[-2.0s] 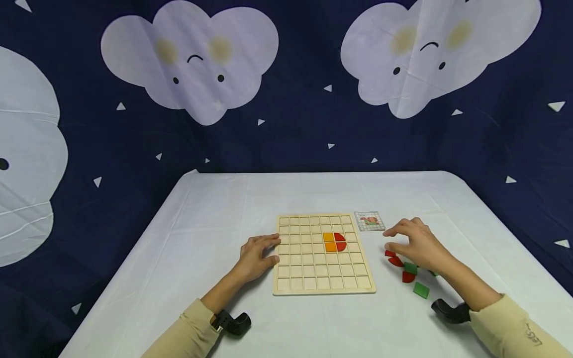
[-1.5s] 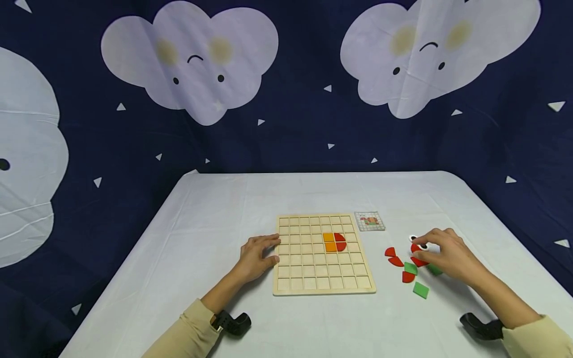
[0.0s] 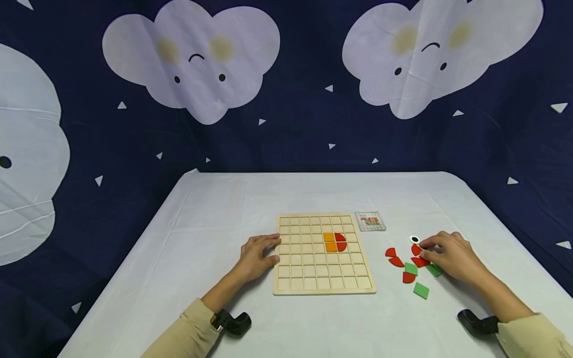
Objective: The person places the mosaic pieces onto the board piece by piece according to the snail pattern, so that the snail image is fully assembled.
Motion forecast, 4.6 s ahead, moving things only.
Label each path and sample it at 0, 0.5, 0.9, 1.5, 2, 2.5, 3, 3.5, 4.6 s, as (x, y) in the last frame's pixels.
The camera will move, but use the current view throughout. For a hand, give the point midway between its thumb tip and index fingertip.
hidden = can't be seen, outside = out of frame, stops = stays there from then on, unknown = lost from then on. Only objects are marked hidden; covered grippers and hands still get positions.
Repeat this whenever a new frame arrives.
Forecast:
red quarter-circle tile: (416, 250) (409, 248) (398, 246) (400, 247) (398, 244) (364, 235) (329, 231) (318, 234) (318, 237)
right hand: (423, 252) (411, 248) (400, 246) (401, 248) (401, 246) (367, 237) (332, 233) (319, 235) (329, 235)

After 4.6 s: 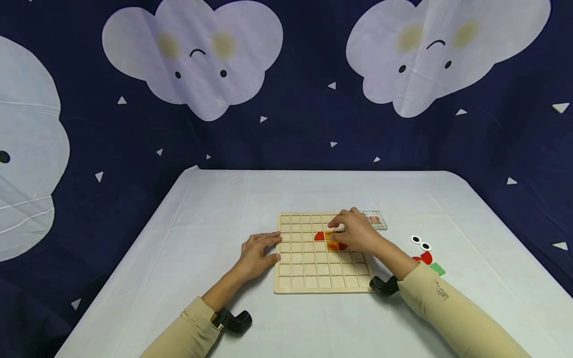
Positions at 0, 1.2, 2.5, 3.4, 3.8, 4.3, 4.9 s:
red quarter-circle tile: hidden (395, 260) (375, 254) (323, 245) stops
right hand: (331, 234) (400, 261) (380, 256) (327, 248) (324, 248) (324, 246) (368, 245)

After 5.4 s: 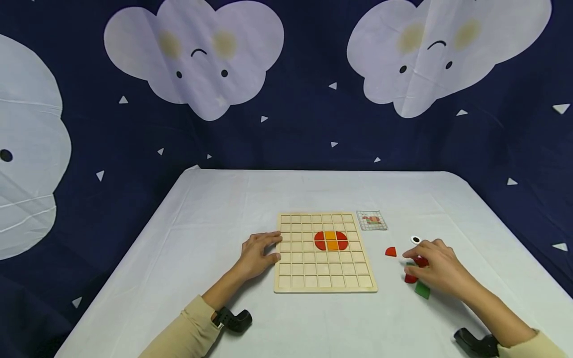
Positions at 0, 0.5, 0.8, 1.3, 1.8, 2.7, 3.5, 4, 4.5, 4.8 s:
green square tile: (423, 289) (422, 288) (421, 288) (403, 281) (356, 261) (334, 256) stops
right hand: (406, 265) (421, 291) (421, 293) (404, 283) (355, 263) (333, 258) (382, 246) (397, 250) (387, 251) (384, 252)

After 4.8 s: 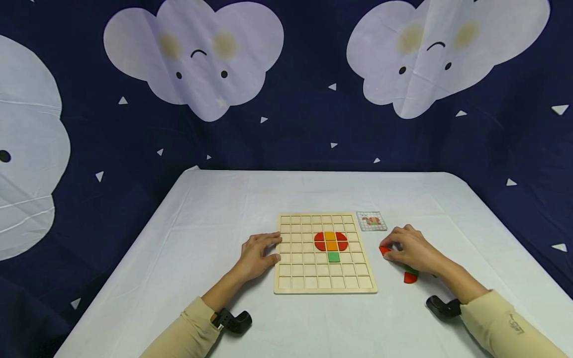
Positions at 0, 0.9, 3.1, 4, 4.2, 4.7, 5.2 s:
red quarter-circle tile: (385, 250) (347, 253) (346, 257) stops
green square tile: (436, 270) (436, 270) (437, 270) (421, 267) (394, 262) (340, 256) (322, 256)
right hand: (384, 253) (347, 255) (439, 273) (419, 269) (393, 264) (340, 257) (321, 258)

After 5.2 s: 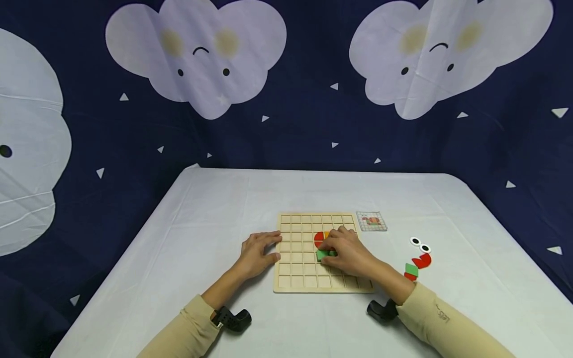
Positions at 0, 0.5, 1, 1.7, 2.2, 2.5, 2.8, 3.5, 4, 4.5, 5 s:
red quarter-circle tile: (419, 263) (419, 263) (419, 263) (419, 263) (419, 263) (419, 263) (415, 261) (402, 257) (400, 255) (355, 250) (317, 254)
red quarter-circle tile: (426, 259) (426, 259) (426, 259) (426, 259) (426, 259) (426, 259) (425, 254) hidden hidden (416, 250) (416, 250)
right hand: (321, 258) (320, 258) (349, 249) (414, 258) (430, 272) (429, 273) (424, 268) (403, 261) (403, 259) (359, 254) (319, 256)

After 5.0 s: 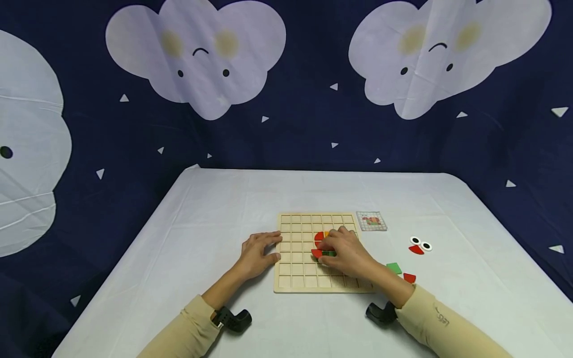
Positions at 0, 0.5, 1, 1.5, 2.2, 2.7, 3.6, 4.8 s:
green square tile: (394, 267) (394, 267) (394, 267) (394, 267) (394, 267) (395, 269) (345, 252) (307, 244)
right hand: (320, 257) (311, 260) (317, 257) (364, 251) (389, 268) (394, 271) (346, 254) (308, 247)

